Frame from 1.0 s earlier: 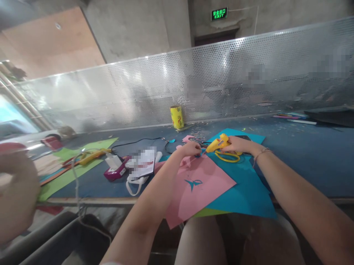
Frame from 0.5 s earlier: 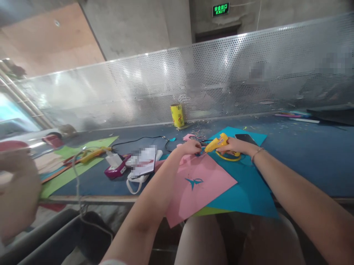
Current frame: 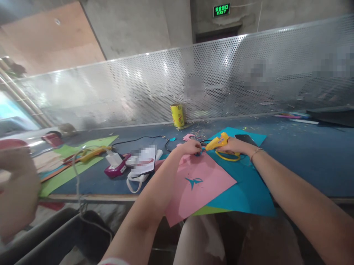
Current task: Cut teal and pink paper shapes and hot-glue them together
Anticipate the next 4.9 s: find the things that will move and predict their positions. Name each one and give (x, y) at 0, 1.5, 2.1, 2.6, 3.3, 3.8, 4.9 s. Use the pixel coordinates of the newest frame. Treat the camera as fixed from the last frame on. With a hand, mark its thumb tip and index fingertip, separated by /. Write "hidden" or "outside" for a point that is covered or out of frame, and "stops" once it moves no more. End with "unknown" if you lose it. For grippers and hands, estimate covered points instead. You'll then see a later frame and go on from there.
yellow hot glue gun: (218, 142) (219, 141) (218, 141) (219, 141) (218, 142) hidden (227, 132)

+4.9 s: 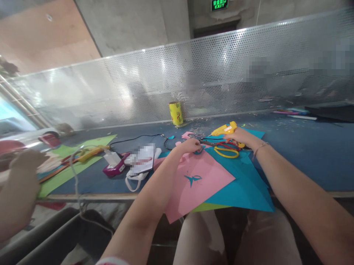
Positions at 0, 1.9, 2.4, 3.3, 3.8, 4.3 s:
yellow hot glue gun: (225, 130) (228, 124) (226, 122) (214, 128) stops
teal paper circle with pink center: (198, 152) hidden hidden hidden (206, 150) (206, 150)
pink paper sheet with cutouts: (196, 182) (196, 182) (196, 182) (196, 182) (183, 174) (185, 169)
large teal paper sheet: (242, 180) (242, 180) (242, 180) (242, 180) (234, 183) (229, 175)
left hand: (202, 147)/(199, 152) (201, 153)/(203, 157) (202, 154)/(199, 158) (210, 157)/(211, 148) (211, 208)/(221, 173) (194, 192)/(194, 185)
right hand: (224, 139)/(227, 141) (229, 133)/(229, 131) (225, 133)/(224, 128) (218, 141)/(215, 138) (251, 208)/(235, 183) (253, 187)/(239, 180)

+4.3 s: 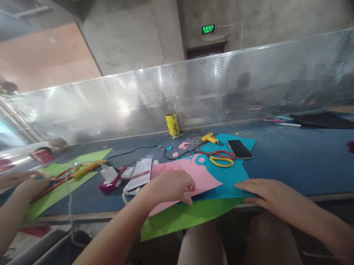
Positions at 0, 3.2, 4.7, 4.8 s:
teal paper circle with pink center: (201, 160) (201, 160) (203, 153) (203, 152)
pink paper sheet with cutouts: (183, 180) (186, 188) stops
left hand: (192, 204)/(192, 197) (194, 184)/(188, 187) (202, 151)/(198, 152) (202, 150)/(197, 151)
right hand: (248, 195)/(234, 189) (291, 118)/(288, 107) (204, 149)/(204, 146) (204, 149)/(205, 146)

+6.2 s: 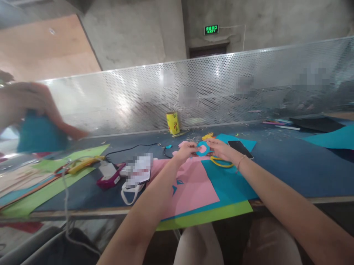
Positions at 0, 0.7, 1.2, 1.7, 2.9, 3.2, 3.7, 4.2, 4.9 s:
teal paper circle with pink center: (203, 149) (203, 149) (204, 154) (203, 157) (205, 157) (205, 157) (204, 156) (203, 162) (203, 162)
orange and teal paper sheets: (47, 132) (47, 132) (179, 149) (175, 149) (301, 141) (347, 138) (319, 154) stops
left hand: (203, 149)/(196, 151) (203, 148)/(199, 149) (205, 152)/(200, 155) (207, 156)/(202, 157) (206, 156)/(200, 158) (205, 156)/(201, 158) (205, 155)/(200, 158) (205, 153)/(204, 152) (206, 148)/(207, 149)
right hand: (204, 145)/(203, 145) (208, 145)/(208, 143) (212, 141)/(213, 144) (207, 148)/(204, 150) unknown

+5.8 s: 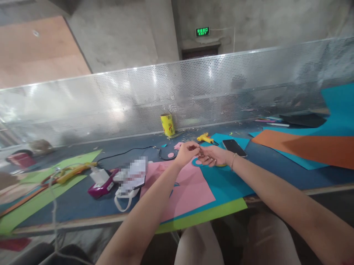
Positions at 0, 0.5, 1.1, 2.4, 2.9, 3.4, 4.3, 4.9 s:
teal paper circle with pink center: (198, 162) (198, 162) (198, 162) (200, 155) (200, 153) (198, 152) (199, 150) (198, 146)
left hand: (199, 150)/(199, 151) (166, 141)/(165, 143) (196, 146)/(195, 150) (200, 157)/(198, 155) (202, 153)/(195, 156) (199, 147)/(192, 153) (201, 149)/(198, 156) (198, 144)/(197, 153)
right hand: (198, 148)/(202, 157) (201, 153)/(203, 154) (199, 163)/(202, 158) (202, 152)/(201, 151) (200, 148)/(204, 152) (197, 152)/(200, 154) (200, 145)/(204, 149) (198, 147)/(198, 150)

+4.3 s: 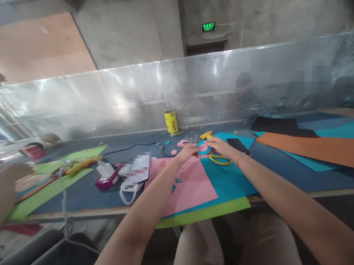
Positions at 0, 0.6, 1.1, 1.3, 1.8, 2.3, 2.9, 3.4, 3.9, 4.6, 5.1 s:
teal paper circle with pink center: (203, 147) (202, 143) (201, 144) (202, 145) (187, 140) (176, 139) (184, 138) stops
red and yellow scissors: (219, 158) (219, 158) (219, 158) (219, 158) (219, 156) (217, 153) (207, 148) stops
left hand: (204, 147)/(201, 154) (202, 142)/(200, 150) (203, 144)/(200, 147) (204, 145)/(200, 148) (190, 141)/(185, 140) (179, 139)/(176, 140) (188, 139)/(184, 137) (190, 136)/(186, 138) stops
right hand: (203, 143)/(208, 147) (201, 145)/(202, 147) (199, 146)/(206, 150) (199, 147)/(204, 151) (218, 160)/(216, 154) (215, 155)/(214, 147) (200, 150)/(202, 144) (198, 149)/(201, 148) (199, 148)/(200, 148) (200, 146)/(202, 150) (200, 147)/(203, 149)

